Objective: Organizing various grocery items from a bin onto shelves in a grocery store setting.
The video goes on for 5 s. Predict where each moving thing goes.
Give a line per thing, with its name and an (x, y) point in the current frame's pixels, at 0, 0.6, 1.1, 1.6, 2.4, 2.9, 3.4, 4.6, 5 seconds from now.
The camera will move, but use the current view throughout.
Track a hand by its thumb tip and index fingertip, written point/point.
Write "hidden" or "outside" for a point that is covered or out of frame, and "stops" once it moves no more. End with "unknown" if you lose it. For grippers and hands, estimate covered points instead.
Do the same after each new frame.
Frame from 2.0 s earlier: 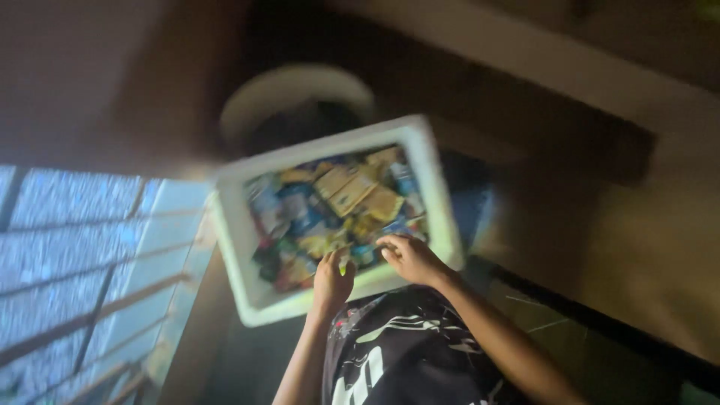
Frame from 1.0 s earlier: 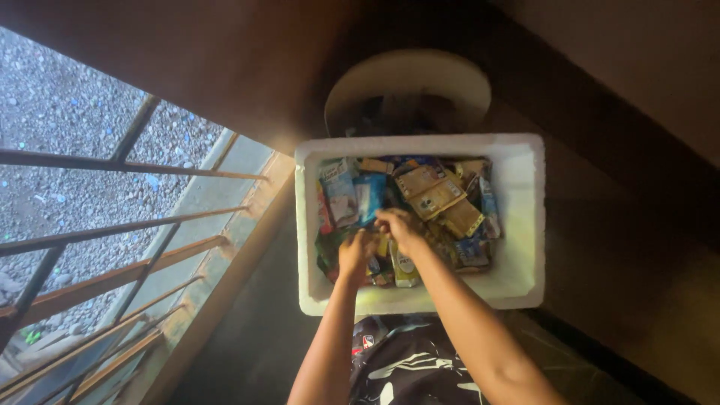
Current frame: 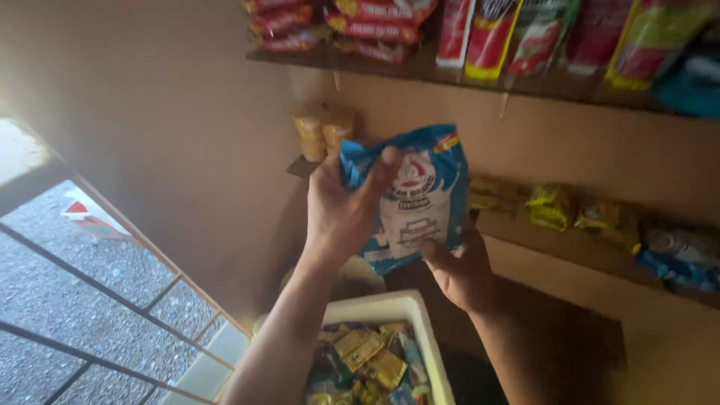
blue Bear Brand milk pouch: (407, 198) (396, 185) (406, 187) (369, 247) (517, 335) outside outside (704, 258) (704, 258)
left hand: (393, 156)/(391, 156) (366, 155)/(365, 140) (318, 189)/(324, 149) (313, 230)/(320, 207) (490, 310)/(503, 325) (696, 278)/(694, 254) outside (634, 286)/(649, 262) (414, 355)/(414, 349)
right hand: (424, 249)/(421, 203) (417, 286)/(455, 204) (425, 245)/(409, 232) (397, 293)/(430, 241) (553, 361)/(537, 344) outside outside (672, 298)/(681, 268) (435, 377)/(426, 357)

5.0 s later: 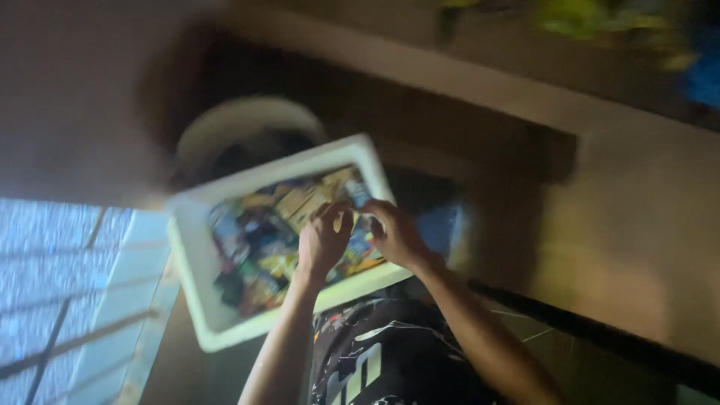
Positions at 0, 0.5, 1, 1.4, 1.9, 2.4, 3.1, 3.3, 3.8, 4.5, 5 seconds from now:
blue Bear Brand milk pouch: hidden (276, 264) (276, 264) (271, 262) (224, 228) (40, 192) hidden hidden hidden (421, 143) outside
left hand: (349, 212)/(349, 204) (274, 293)/(268, 283) (278, 280)/(277, 275) (267, 283)/(267, 281) (237, 260)/(255, 253) (33, 145)/(69, 119) unknown
right hand: (374, 226)/(363, 209) (300, 285)/(296, 278) (302, 262)/(324, 259) (287, 264)/(301, 265) (274, 230)/(276, 223) (192, 223)/(195, 165) unknown

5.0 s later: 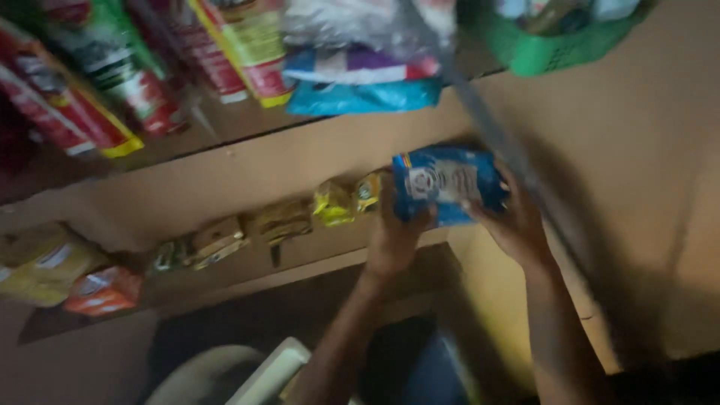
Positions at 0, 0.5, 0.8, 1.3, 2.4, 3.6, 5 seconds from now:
blue Bear Brand milk pouch: (448, 186) (445, 158) (443, 159) (434, 154) stops
left hand: (432, 207)/(415, 182) (449, 182)/(432, 153) (448, 183)/(444, 154) (445, 191)/(438, 169) outside outside outside
right hand: (467, 205)/(497, 165) (462, 169)/(467, 147) (459, 171)/(470, 144) (454, 185)/(452, 162) outside outside outside

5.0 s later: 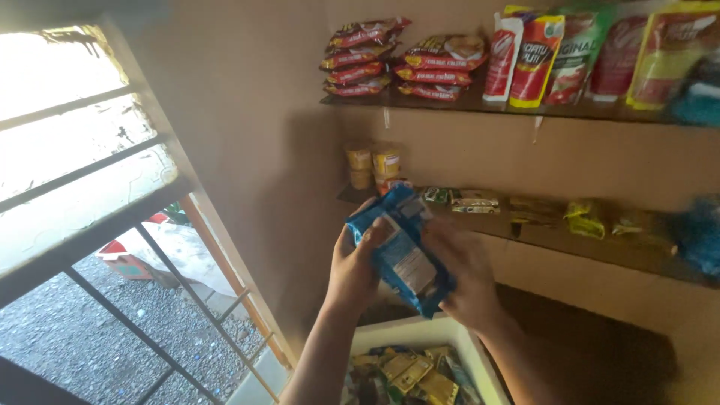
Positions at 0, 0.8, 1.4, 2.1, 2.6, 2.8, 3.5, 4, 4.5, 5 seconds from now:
blue Bear Brand milk pouch: (402, 250) (389, 223) (473, 219) outside outside outside outside hidden hidden hidden
strip of gold sachets: (406, 369) (406, 369) (406, 369) (406, 369) (406, 369) (406, 369) (406, 369) (406, 369) (406, 369) (387, 383)
left hand: (375, 225)/(376, 203) (358, 221)/(344, 184) (440, 221)/(450, 216) outside outside outside outside outside/(465, 400) outside outside
right hand: (421, 276)/(429, 234) (451, 230)/(450, 195) (500, 236)/(504, 218) outside outside outside outside outside outside outside

